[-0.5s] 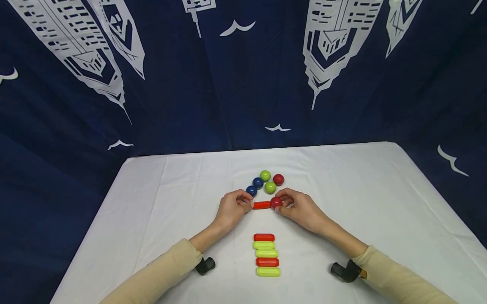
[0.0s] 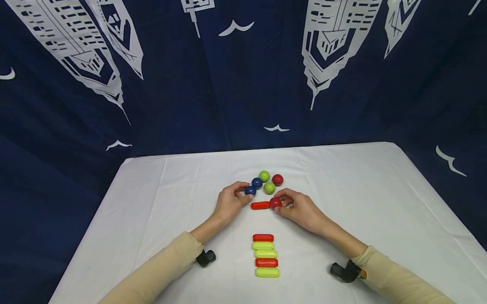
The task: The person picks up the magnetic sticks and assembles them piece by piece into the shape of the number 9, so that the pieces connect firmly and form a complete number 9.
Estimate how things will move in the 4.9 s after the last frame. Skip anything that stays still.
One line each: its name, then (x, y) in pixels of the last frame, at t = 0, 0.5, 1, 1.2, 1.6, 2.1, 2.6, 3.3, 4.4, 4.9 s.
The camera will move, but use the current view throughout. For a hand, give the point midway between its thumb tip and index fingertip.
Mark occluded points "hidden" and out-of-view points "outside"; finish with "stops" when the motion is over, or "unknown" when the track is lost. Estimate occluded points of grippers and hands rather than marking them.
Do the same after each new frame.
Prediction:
red magnetic stick: (263, 237) (263, 237) (263, 237) (263, 237) (263, 237) (265, 237) (260, 234) (245, 215) stops
blue magnetic ball: (250, 192) (247, 198) stops
left hand: (256, 191) (253, 196) (252, 200) (250, 201) (252, 214) (269, 235) (266, 233) (250, 213) (245, 194) (254, 181)

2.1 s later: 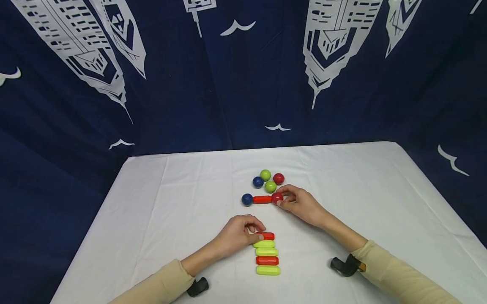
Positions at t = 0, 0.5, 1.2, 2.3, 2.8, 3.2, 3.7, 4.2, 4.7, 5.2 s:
red magnetic stick: (266, 236) (261, 232) (246, 213) stops
blue magnetic ball: (258, 182) (258, 182) (258, 182) (258, 182) (258, 182) (258, 182) (250, 180) (240, 195) (241, 218) (244, 229)
left hand: (270, 234) (267, 231) (252, 211) (247, 193) (255, 180) (265, 181) (255, 180) (245, 195) (247, 218) (251, 230)

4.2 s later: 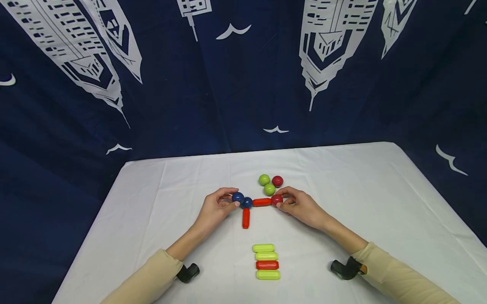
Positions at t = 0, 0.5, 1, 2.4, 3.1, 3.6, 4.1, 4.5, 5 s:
yellow-green magnetic stick: (263, 247) (263, 247) (263, 247) (263, 247) (263, 247) (262, 246) (262, 229) stops
blue magnetic ball: (238, 198) (239, 221) (243, 233) (243, 231) stops
left hand: (244, 198) (246, 222) (250, 234) (251, 231) (252, 227) stops
right hand: (282, 201) (283, 201) (282, 201) (249, 221) (264, 233) (271, 244) (269, 229) (270, 228) (275, 240)

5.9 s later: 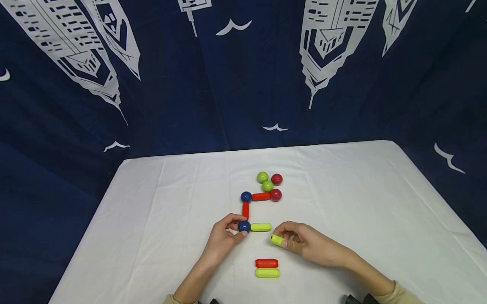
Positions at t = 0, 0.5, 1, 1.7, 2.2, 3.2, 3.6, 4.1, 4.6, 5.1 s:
yellow-green magnetic stick: (279, 241) (282, 211) (280, 209) stops
red magnetic ball: (276, 179) (276, 179) (276, 179) (276, 179) (277, 179) (292, 197) (293, 219) (279, 226) stops
right hand: (282, 240) (286, 209) (286, 206) (292, 189) (283, 178) (297, 198) (297, 221) (282, 229) (286, 216) (283, 215)

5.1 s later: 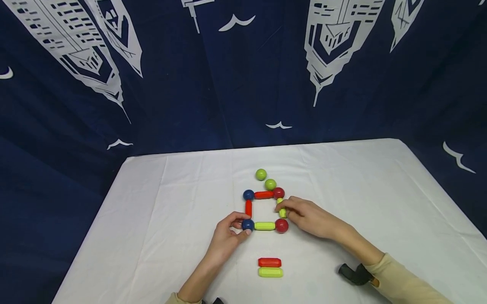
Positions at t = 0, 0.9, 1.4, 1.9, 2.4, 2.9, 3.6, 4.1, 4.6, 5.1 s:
red magnetic stick: (270, 262) (270, 262) (270, 262) (270, 262) (268, 262) (282, 246) (285, 241) stops
right hand: (286, 214) (282, 221) (288, 220) (281, 249) (271, 263) (286, 246) (290, 239) (299, 209) (286, 184) (273, 183)

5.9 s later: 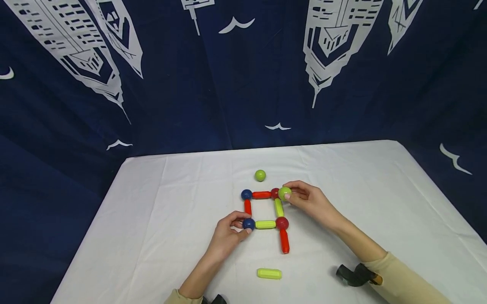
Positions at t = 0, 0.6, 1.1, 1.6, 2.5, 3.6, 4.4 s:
yellow-green magnetic stick: (269, 274) (269, 274) (269, 274) (269, 274) (269, 274) (268, 262) (271, 260)
green magnetic ball: (285, 193) (295, 246) (292, 264) (291, 261) stops
left hand: (256, 224) (256, 224) (256, 224) (256, 223) (253, 223) (269, 266) (268, 256)
right hand: (289, 193) (300, 246) (292, 263) (289, 261) stops

